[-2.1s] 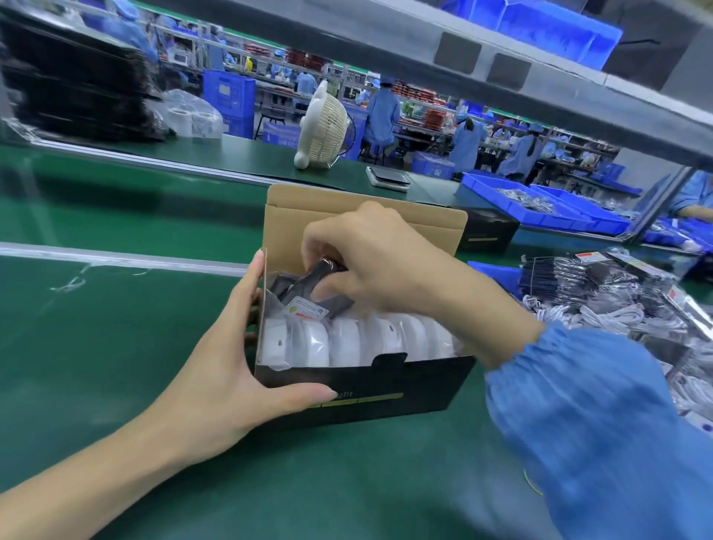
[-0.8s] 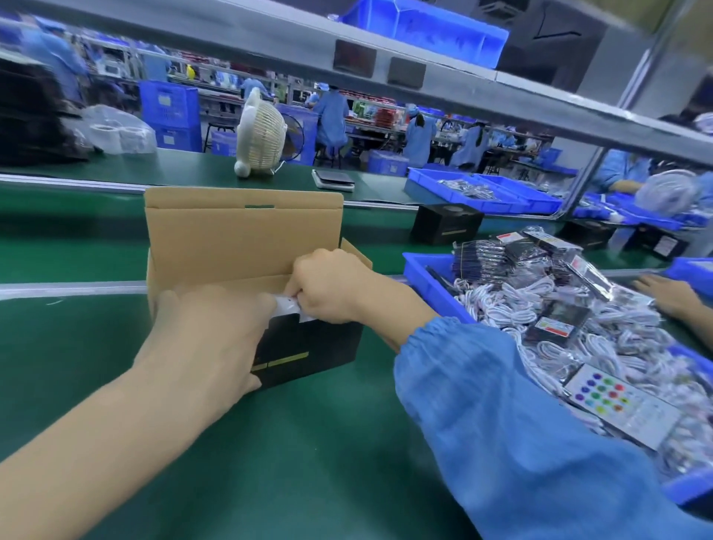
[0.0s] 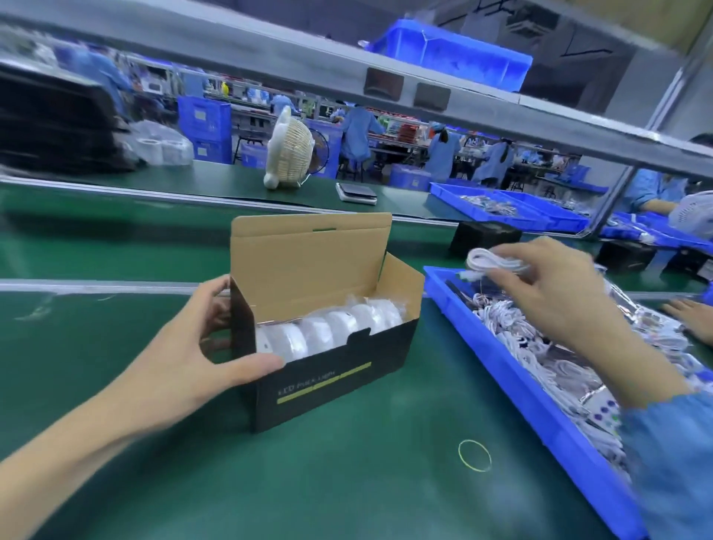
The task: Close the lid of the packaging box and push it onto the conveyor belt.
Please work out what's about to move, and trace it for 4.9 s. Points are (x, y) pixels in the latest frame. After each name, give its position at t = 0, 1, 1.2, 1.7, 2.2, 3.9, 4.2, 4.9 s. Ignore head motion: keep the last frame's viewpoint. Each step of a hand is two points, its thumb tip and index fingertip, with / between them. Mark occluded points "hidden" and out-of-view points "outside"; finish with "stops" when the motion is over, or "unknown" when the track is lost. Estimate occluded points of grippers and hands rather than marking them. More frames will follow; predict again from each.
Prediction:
black LED puck light box: (323, 334) (335, 358) (326, 360) (334, 352) (321, 361) (305, 383) (293, 353) (417, 236)
coiled white USB cable: (494, 262) (305, 311) (293, 343) hidden hidden hidden hidden hidden
left hand: (273, 364)/(254, 274) (307, 407)/(277, 292) (305, 403)/(274, 285) (302, 376)/(295, 323) (261, 342)/(212, 228) (270, 400)/(284, 368) (251, 364)/(275, 347) (206, 368)/(226, 360)
right hand: (495, 268)/(492, 254) (296, 333)/(283, 314) (283, 358)/(271, 344) (358, 330)/(345, 298) (399, 332)/(391, 326) unknown

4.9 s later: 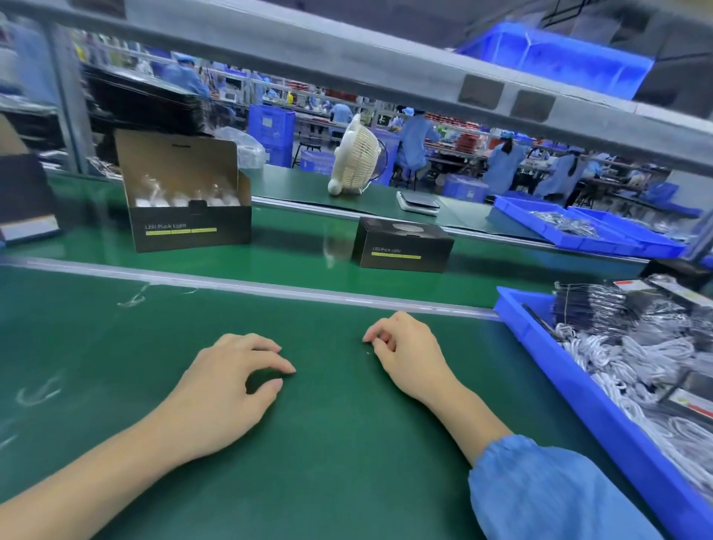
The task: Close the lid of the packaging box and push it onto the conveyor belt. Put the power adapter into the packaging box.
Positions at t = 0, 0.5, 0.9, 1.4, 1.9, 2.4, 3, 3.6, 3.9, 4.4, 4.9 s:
black LED puck light box: (187, 203) (187, 203) (187, 203) (299, 291) (370, 347) (392, 362) (424, 390) (411, 377) (412, 380) (405, 378) (411, 380)
bagged remote control: hidden hidden hidden hidden outside outside (386, 319) (446, 328) (446, 341) hidden hidden
bagged remote with colored buttons: outside outside outside outside outside outside (358, 342) (367, 346) (367, 346) hidden hidden
left hand: (280, 373)/(299, 367) (284, 367)/(294, 355) (200, 259)/(189, 207) unknown
right hand: (378, 338)/(364, 343) (375, 338)/(361, 340) (388, 337)/(377, 338) (643, 397)/(639, 351) outside outside (384, 335)/(371, 308) (456, 319)/(411, 320) (472, 320)/(442, 310) (396, 345)/(398, 372) (589, 353)/(596, 354)

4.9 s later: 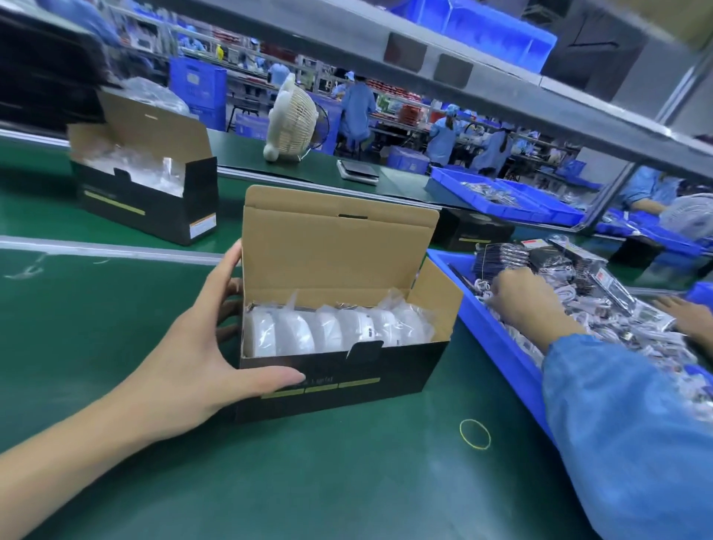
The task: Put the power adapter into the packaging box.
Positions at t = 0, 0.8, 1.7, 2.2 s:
black LED puck light box: (340, 332) (351, 329) (357, 327) (340, 337)
left hand: (295, 389)/(254, 235) (309, 386)/(247, 238) (311, 375)/(253, 245) (285, 304)/(293, 277)
right hand: (498, 302)/(504, 302) (262, 332)/(259, 309) (286, 326)/(261, 354) (408, 321)/(381, 315)

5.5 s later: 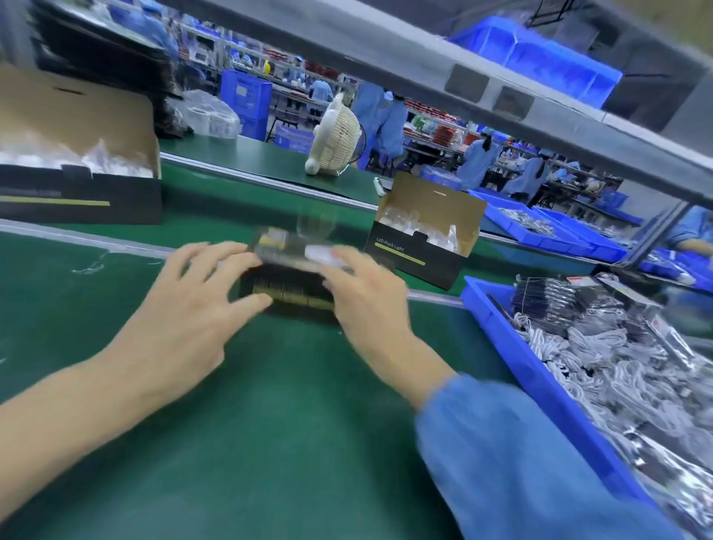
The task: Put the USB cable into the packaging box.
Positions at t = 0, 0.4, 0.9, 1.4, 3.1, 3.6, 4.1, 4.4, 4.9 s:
black LED puck light box: (299, 276) (464, 239) stops
black LED puck light box: (423, 236) (437, 235) (372, 240) (350, 344) (374, 373) (433, 390) (416, 379) (416, 377) (422, 379)
bundle of bagged remote controls: hidden hidden hidden (664, 469) (679, 488) outside (363, 325) (357, 336) (385, 335)
coiled white USB cable: hidden hidden hidden hidden hidden outside (394, 313) (386, 327) (460, 330)
yellow rubber band: hidden hidden hidden hidden hidden (682, 343) (599, 386) (542, 416) (432, 475)
left hand: (196, 338)/(243, 320) (238, 340)/(261, 326) (254, 326)/(248, 280) (295, 398)/(249, 274) (305, 413)/(275, 297) (390, 436)/(346, 282) (383, 434)/(338, 280) (385, 438)/(340, 279) (387, 438)/(348, 284)
right hand: (331, 282)/(324, 272) (411, 244)/(415, 227) (382, 259)/(384, 247) (576, 361)/(573, 331) (658, 465)/(688, 460) outside (356, 315)/(342, 296) (353, 331)/(338, 312) (433, 337)/(412, 327)

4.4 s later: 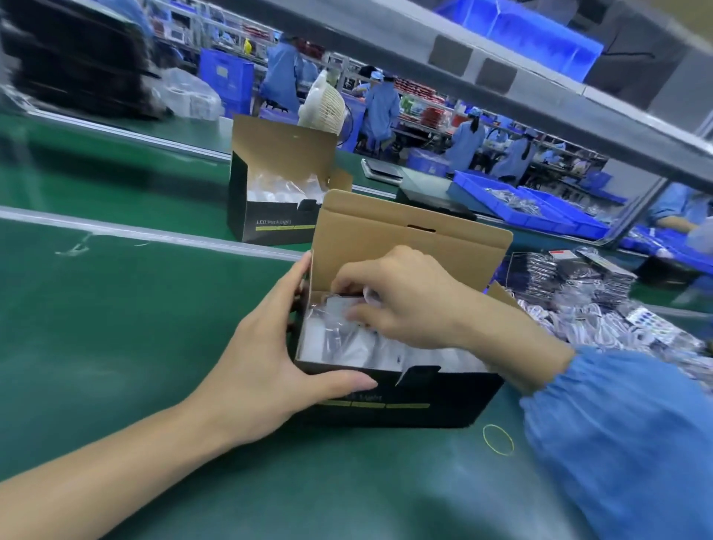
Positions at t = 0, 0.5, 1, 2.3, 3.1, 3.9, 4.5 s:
black LED puck light box: (401, 340) (407, 341) (403, 343) (391, 330) (384, 329) (384, 327) (393, 321)
bundle of bagged remote controls: (345, 308) (374, 308) hidden hidden hidden hidden hidden
coiled white USB cable: (372, 296) (444, 297) hidden (507, 349) (325, 262) (344, 300) hidden
yellow rubber band: (502, 380) (418, 424) stops
left hand: (372, 395)/(326, 250) (374, 395)/(334, 253) (371, 394)/(327, 252) (364, 382)/(318, 251) (350, 368)/(318, 247) (350, 369)/(313, 247) (347, 346)/(347, 328)
right hand: (340, 301)/(325, 283) (418, 305)/(398, 296) (359, 294)/(351, 299) (456, 358)/(447, 353) (306, 282)/(303, 286) (325, 298)/(330, 295) (476, 271)/(484, 238)

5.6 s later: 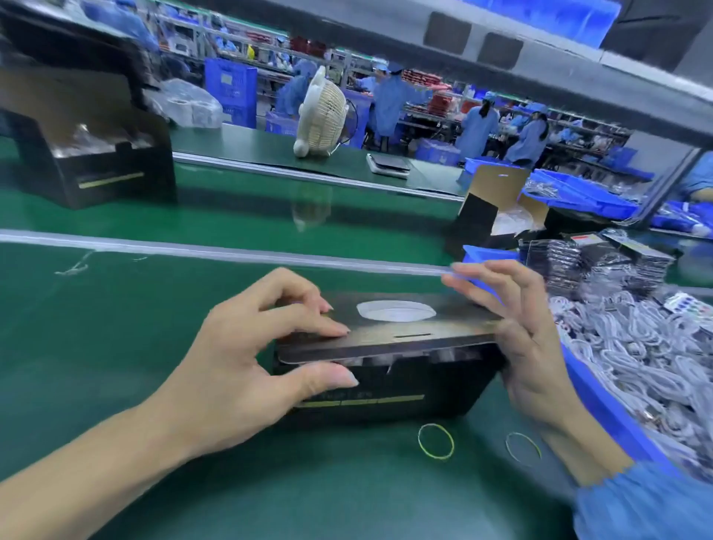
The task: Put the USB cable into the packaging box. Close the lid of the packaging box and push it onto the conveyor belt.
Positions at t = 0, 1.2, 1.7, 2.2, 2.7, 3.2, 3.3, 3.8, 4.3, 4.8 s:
black LED puck light box: (384, 356) (376, 365) (364, 361) (375, 356) (381, 357) (373, 353) (366, 334) (405, 195) stops
black LED puck light box: (98, 147) (98, 147) (98, 147) (98, 147) (98, 147) (98, 147) (98, 147) (98, 147) (249, 210) (438, 330)
left hand: (350, 351)/(345, 307) (343, 374)/(347, 353) (336, 356)/(352, 333) (332, 359)/(344, 354) (328, 367)/(349, 359) (320, 350)/(350, 347) (299, 348)/(347, 320) (317, 403)/(331, 361) (279, 290)/(170, 210) (328, 365)/(313, 256)
right hand: (490, 320)/(474, 277) (451, 363)/(432, 324) unknown

